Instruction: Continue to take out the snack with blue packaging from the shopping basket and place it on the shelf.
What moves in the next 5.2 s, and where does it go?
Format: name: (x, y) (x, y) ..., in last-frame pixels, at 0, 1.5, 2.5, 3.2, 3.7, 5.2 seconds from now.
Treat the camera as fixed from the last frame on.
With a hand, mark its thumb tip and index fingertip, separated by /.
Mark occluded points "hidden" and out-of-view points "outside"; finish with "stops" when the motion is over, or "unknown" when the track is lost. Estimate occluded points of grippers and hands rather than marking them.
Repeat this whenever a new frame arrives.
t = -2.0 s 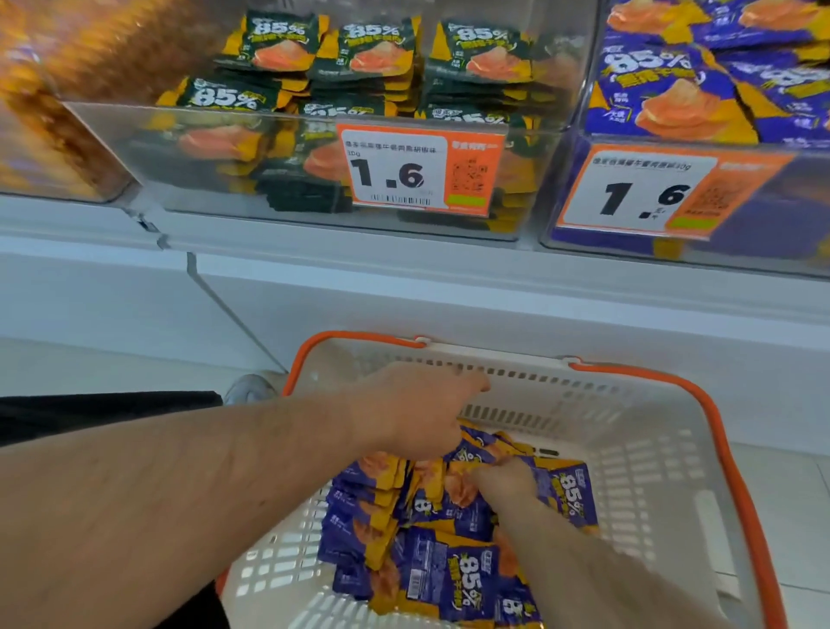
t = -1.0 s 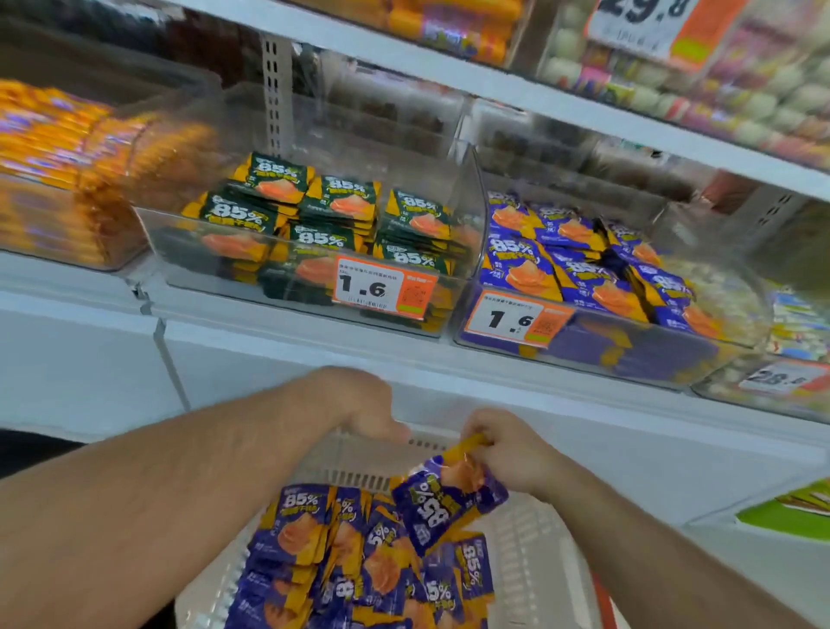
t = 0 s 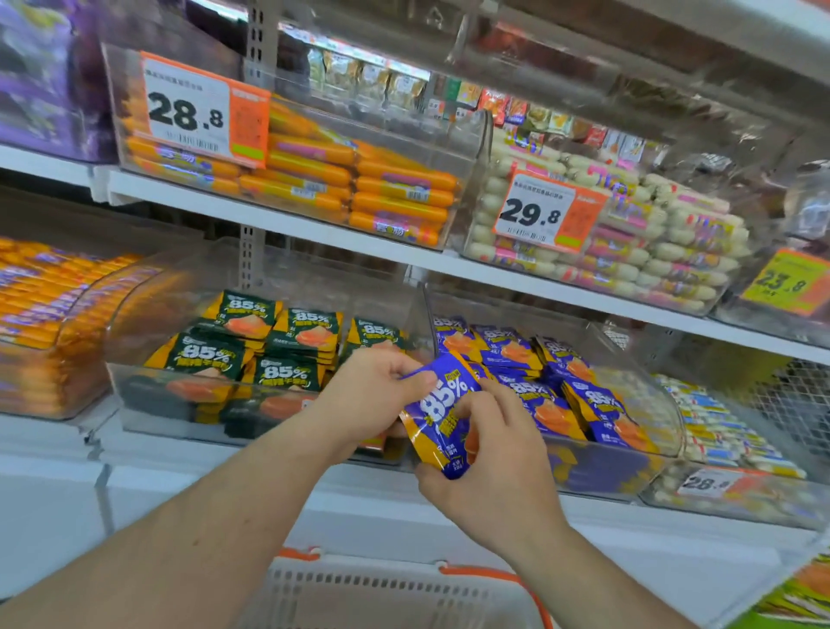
blue and yellow snack packet: (442, 412) (447, 322) (456, 333) stops
left hand: (432, 372)/(430, 394) (447, 381)/(437, 331) (442, 381)/(436, 328) (443, 378)/(436, 328) (444, 377)/(439, 343) (349, 627)/(352, 618)
right hand: (423, 469)/(455, 424) (442, 342)/(444, 334) (485, 348)/(501, 335) (482, 345)/(488, 346) (492, 327)/(488, 346) outside

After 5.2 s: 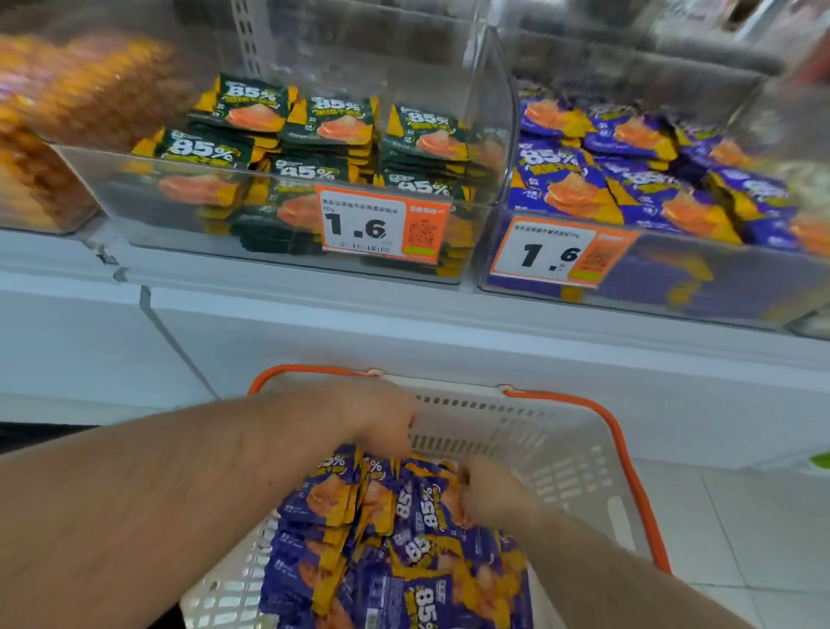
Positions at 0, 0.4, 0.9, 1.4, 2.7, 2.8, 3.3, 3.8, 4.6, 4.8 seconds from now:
blue and yellow snack packet: (441, 503) (492, 419) (592, 239) (688, 90) (607, 115) (608, 115) (624, 117) stops
blue and yellow snack packet: hidden hidden hidden hidden hidden hidden hidden (436, 558) (452, 522) (492, 480)
left hand: (409, 439)/(413, 430) (452, 421)/(438, 410) (579, 141)/(569, 154) (563, 143)/(551, 78) (556, 158)/(547, 66) (558, 160)/(547, 66) (575, 171)/(594, 149) (434, 461)/(421, 467) (439, 438)/(443, 433) (453, 420)/(452, 391)
right hand: (468, 491)/(466, 492) (535, 426)/(530, 406) (530, 331)/(598, 226) (652, 126)/(687, 89) (605, 132)/(605, 105) (603, 131)/(602, 105) (660, 71)/(628, 92) (488, 425)/(499, 452) (463, 499)/(469, 511) (498, 441)/(485, 438)

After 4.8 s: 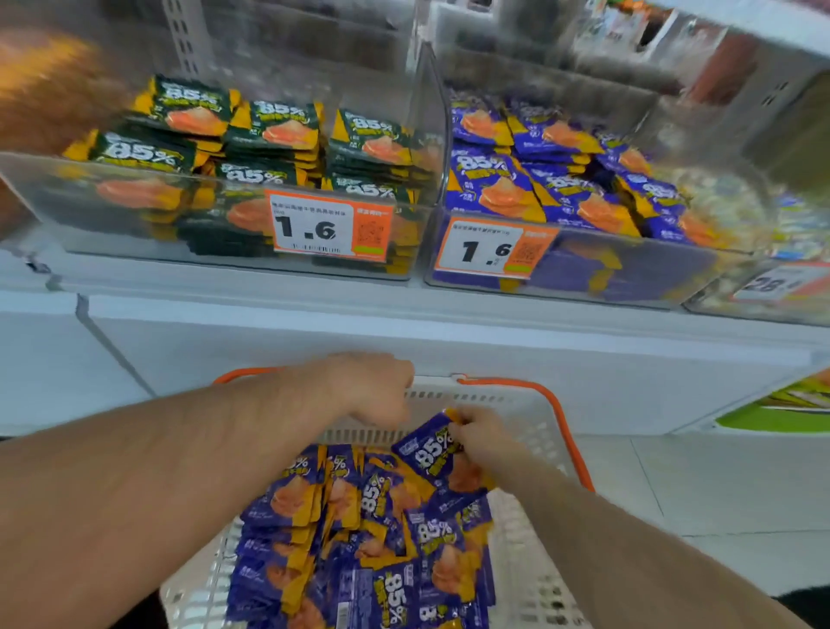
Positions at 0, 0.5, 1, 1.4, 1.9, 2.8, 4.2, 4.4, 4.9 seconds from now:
blue and yellow snack packet: (447, 460) (509, 335) (596, 172) (639, 99) (604, 124) (610, 121) hidden hidden (628, 145)
blue and yellow snack packet: hidden hidden hidden hidden hidden hidden (438, 544) (433, 542) (448, 492)
left hand: (409, 408)/(408, 382) (461, 287)/(470, 286) (512, 148)/(518, 138) (515, 165)/(502, 114) (503, 167)/(498, 123) (507, 164)/(508, 118) (392, 470)/(389, 464) (401, 470)/(400, 461) (409, 437)/(405, 422)
right hand: (453, 426)/(441, 425) (502, 302)/(533, 271) (539, 248)/(562, 202) (615, 120)/(632, 109) (585, 130)/(605, 148) (620, 115)/(623, 150) (442, 555)/(438, 492) (449, 552)/(439, 488) (468, 458)/(450, 461)

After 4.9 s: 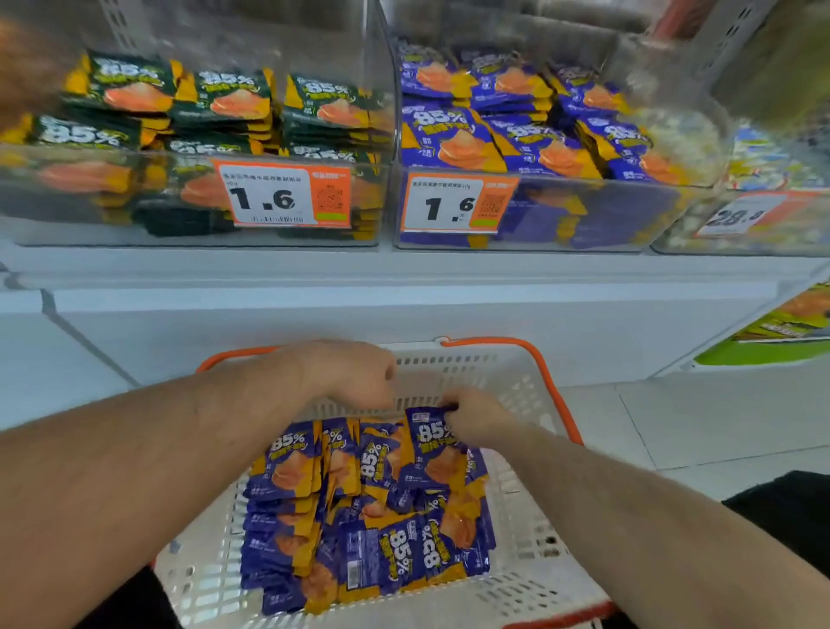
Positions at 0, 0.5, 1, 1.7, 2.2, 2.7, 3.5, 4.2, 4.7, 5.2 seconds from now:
blue and yellow snack packet: (440, 450) (450, 302) (453, 139) (441, 143) (437, 141) (454, 141) stops
blue and yellow snack packet: hidden hidden hidden hidden hidden (441, 460) (450, 452) (434, 416) (439, 353) (477, 266)
left hand: (393, 399)/(389, 386) (439, 297)/(456, 291) (440, 133)/(468, 152) (385, 213)/(388, 152) (393, 213)/(390, 136) (406, 317)/(418, 292) (387, 423)/(383, 420) (404, 393)/(387, 383) (412, 350)/(423, 352) (471, 234)/(480, 248)
right hand: (455, 416)/(439, 421) (464, 248)/(466, 237) (414, 199)/(454, 124) (448, 150)/(429, 109) (450, 136)/(429, 104) (443, 195)/(439, 188) (406, 491)/(456, 437) (461, 399)/(478, 406) (474, 370)/(484, 369) (457, 338)/(493, 277)

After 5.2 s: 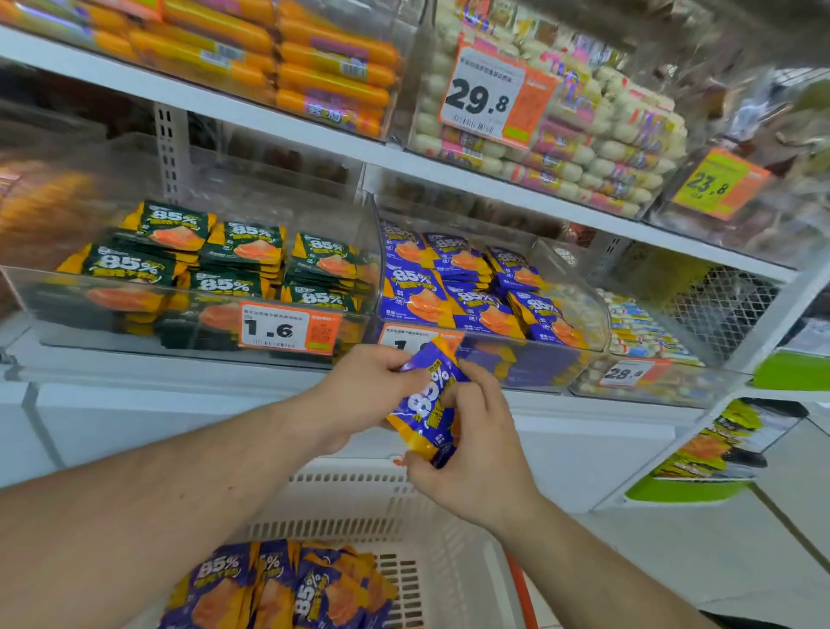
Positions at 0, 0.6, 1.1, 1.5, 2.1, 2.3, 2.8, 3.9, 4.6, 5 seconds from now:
blue and yellow snack packet: (429, 399) (488, 270) (468, 290) (471, 296) (484, 307) stops
blue and yellow snack packet: hidden hidden hidden hidden hidden outside outside (439, 458) (517, 293) (534, 276)
left hand: (427, 373)/(433, 384) (402, 339)/(403, 281) (401, 344)/(404, 288) (398, 351)/(400, 296) (379, 423)/(382, 415) (313, 511)/(316, 504) (323, 521)/(332, 523) (409, 419)/(418, 418) (459, 343)/(457, 321) (419, 387)/(429, 322)
right hand: (410, 455)/(441, 407) (465, 275)/(505, 275) (454, 287)/(480, 287) (472, 299)/(479, 286) (414, 378)/(414, 377) (361, 491)/(364, 505) outside (460, 376)/(462, 393) (483, 312)/(519, 294) (512, 280)/(547, 265)

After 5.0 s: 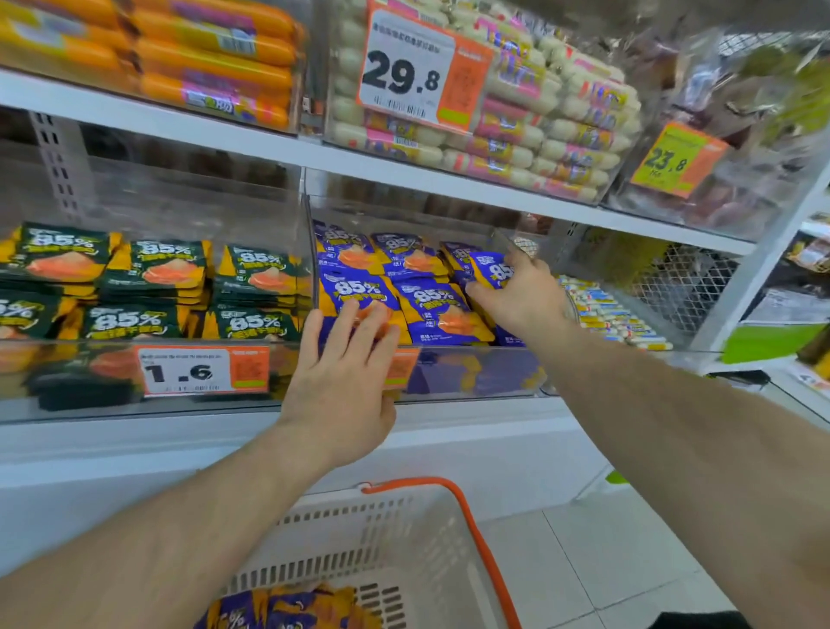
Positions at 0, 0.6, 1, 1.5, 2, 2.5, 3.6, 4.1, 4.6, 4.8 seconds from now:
blue and yellow snack packet: (493, 275) (499, 305) (506, 329) (506, 329) (506, 329) (506, 329) (506, 329) hidden hidden hidden
blue and yellow snack packet: hidden hidden hidden outside outside (351, 578) (400, 260) (335, 244) (330, 238) (332, 237)
left hand: (376, 415)/(380, 339) (378, 408)/(382, 339) (394, 436)/(412, 403) (293, 593)/(296, 605) (325, 583)/(332, 585) (299, 553)/(301, 507) (305, 300)/(313, 274) (331, 316)/(309, 239) (334, 316)/(310, 241) (337, 321)/(313, 246)
right hand: (470, 281)/(506, 259) (498, 303)/(506, 291) (471, 324)/(476, 314) (359, 584)/(363, 598) outside (367, 546)/(358, 548) (377, 293)/(413, 248) (321, 229)/(354, 252) (322, 261)/(336, 244) (326, 248)/(341, 226)

